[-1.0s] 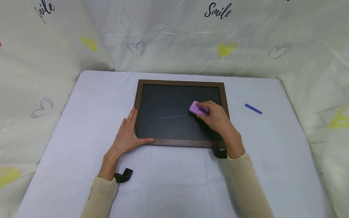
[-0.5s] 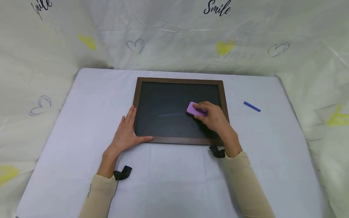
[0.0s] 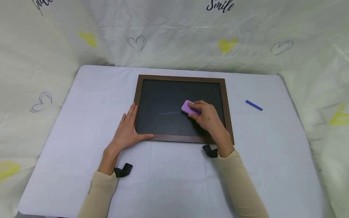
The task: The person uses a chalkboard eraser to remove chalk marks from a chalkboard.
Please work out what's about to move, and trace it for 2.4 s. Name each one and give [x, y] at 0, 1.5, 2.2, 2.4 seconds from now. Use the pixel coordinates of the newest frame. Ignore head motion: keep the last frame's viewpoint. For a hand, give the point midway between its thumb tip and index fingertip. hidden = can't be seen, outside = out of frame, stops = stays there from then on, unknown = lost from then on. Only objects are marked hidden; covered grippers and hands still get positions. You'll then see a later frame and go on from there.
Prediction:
purple chalkboard eraser: [191, 109] [161, 111] [154, 113] [157, 111]
right hand: [193, 109] [163, 111] [156, 114] [159, 112]

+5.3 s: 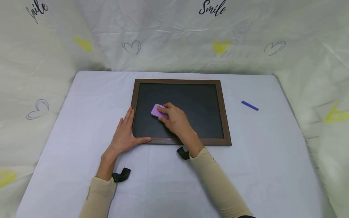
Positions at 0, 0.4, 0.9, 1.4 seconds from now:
purple chalkboard eraser: [160, 112] [157, 113] [180, 103] [228, 104]
right hand: [162, 113] [159, 114] [183, 103] [231, 102]

